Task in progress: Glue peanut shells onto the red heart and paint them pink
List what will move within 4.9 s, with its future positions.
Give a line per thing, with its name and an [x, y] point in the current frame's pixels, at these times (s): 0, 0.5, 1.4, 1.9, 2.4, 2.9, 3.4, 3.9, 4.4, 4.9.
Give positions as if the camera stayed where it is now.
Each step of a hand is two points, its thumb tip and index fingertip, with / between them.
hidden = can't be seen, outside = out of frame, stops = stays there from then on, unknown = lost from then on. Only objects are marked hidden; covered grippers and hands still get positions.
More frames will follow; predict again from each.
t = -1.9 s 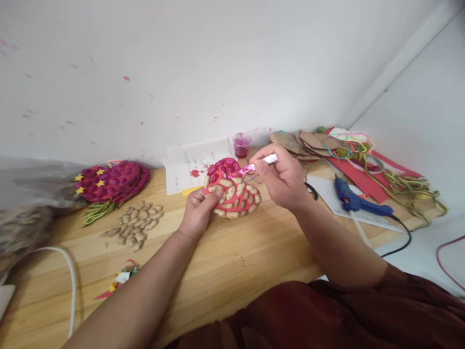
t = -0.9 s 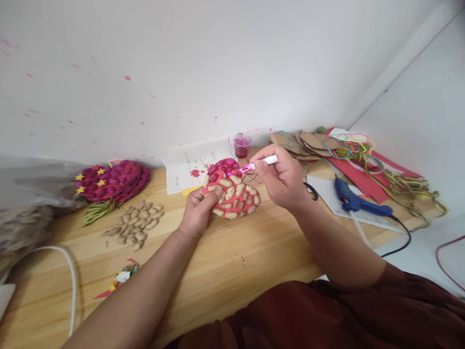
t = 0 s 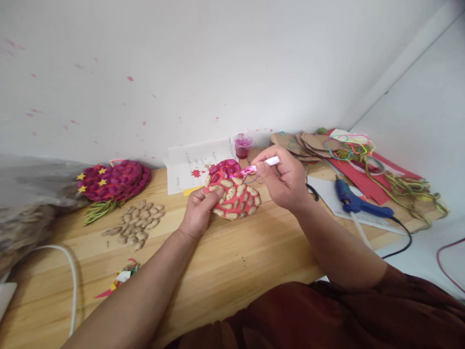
white-handled paintbrush: [259, 166] [254, 172] [254, 171] [251, 174] [249, 180] [251, 178] [251, 176] [249, 180] stops
left hand: [225, 191]/[224, 197] [227, 191]/[223, 202] [230, 192]/[226, 202] [230, 195]/[228, 205] [230, 196]/[224, 209] [230, 197]/[223, 210] [230, 197]/[226, 208] [229, 196]/[226, 205] stops
right hand: [257, 164]/[255, 166] [252, 170]/[250, 172] [252, 171]/[250, 173] [247, 177]/[245, 177] [243, 183]/[243, 183] [246, 179]/[244, 179] [246, 178]/[245, 178] [244, 181]/[242, 183] stops

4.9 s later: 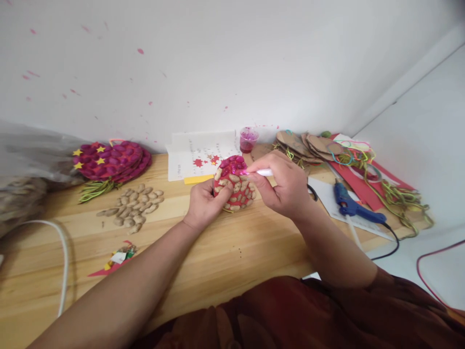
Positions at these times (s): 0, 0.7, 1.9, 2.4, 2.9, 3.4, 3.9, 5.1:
white-handled paintbrush: [255, 173] [252, 176] [256, 171] [262, 164] [262, 162] [266, 158] [270, 160] [268, 162]
right hand: [250, 174]/[249, 175] [247, 179]/[244, 178] [255, 173]/[252, 172] [260, 166]/[257, 165] [262, 160]/[259, 162] [267, 155]/[265, 158] [269, 155]/[266, 161] [265, 158]/[265, 163]

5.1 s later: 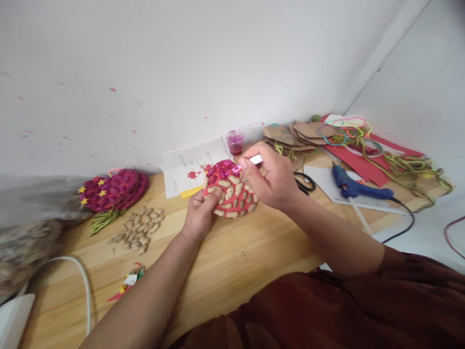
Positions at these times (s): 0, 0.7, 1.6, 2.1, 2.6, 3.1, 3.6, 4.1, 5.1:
red heart covered with peanut shells: [230, 189] [231, 189] [224, 185] [224, 184] stops
right hand: [242, 161]/[244, 166] [245, 157]/[250, 163] [238, 166]/[239, 170] [238, 167]/[238, 170] [238, 168]/[238, 170] [238, 165]/[239, 168] [241, 162]/[242, 163] [246, 152]/[247, 157] [248, 149]/[249, 155]

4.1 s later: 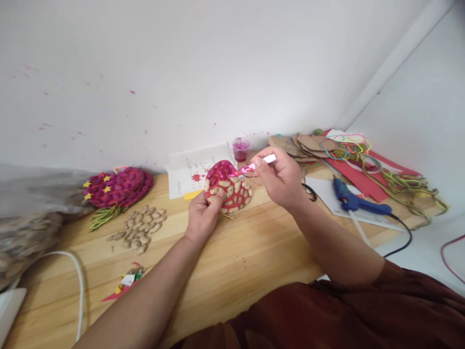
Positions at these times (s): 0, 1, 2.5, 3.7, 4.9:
white-handled paintbrush: [254, 166] [257, 164] [256, 164] [247, 139] [257, 135]
right hand: [255, 159]/[255, 164] [257, 157]/[257, 163] [259, 156]/[258, 163] [242, 137]/[246, 141] [258, 126]/[259, 132]

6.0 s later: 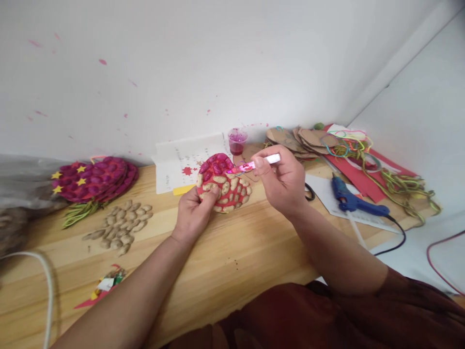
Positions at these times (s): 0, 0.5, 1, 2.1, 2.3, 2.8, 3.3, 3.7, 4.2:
white-handled paintbrush: [255, 165] [255, 165] [258, 163] [263, 160] [264, 161] stops
right hand: [257, 158]/[255, 162] [257, 158]/[256, 163] [260, 156]/[259, 162] [266, 154]/[263, 158] [267, 154]/[264, 159] [266, 155]/[263, 159] [267, 157]/[262, 160] [268, 159]/[263, 162] [269, 156]/[266, 162]

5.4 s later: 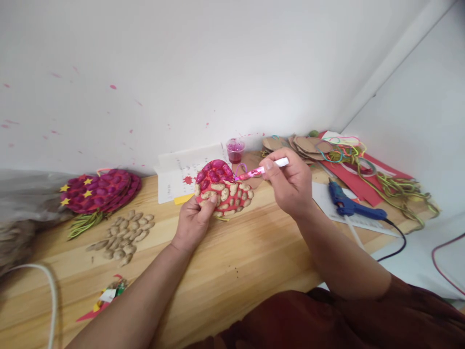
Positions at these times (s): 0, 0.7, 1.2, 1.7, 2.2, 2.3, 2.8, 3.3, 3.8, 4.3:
white-handled paintbrush: [262, 170] [262, 170] [262, 169] [261, 171] [257, 173] [258, 172] [257, 174] [249, 181] [245, 182] [245, 186]
right hand: [266, 161]/[264, 168] [265, 161]/[262, 168] [265, 160]/[263, 167] [263, 162]/[262, 170] [261, 166]/[259, 171] [261, 165]/[259, 171] [258, 169]/[257, 173] [248, 179]/[248, 181] [245, 182]/[244, 183] [242, 186]/[242, 189]

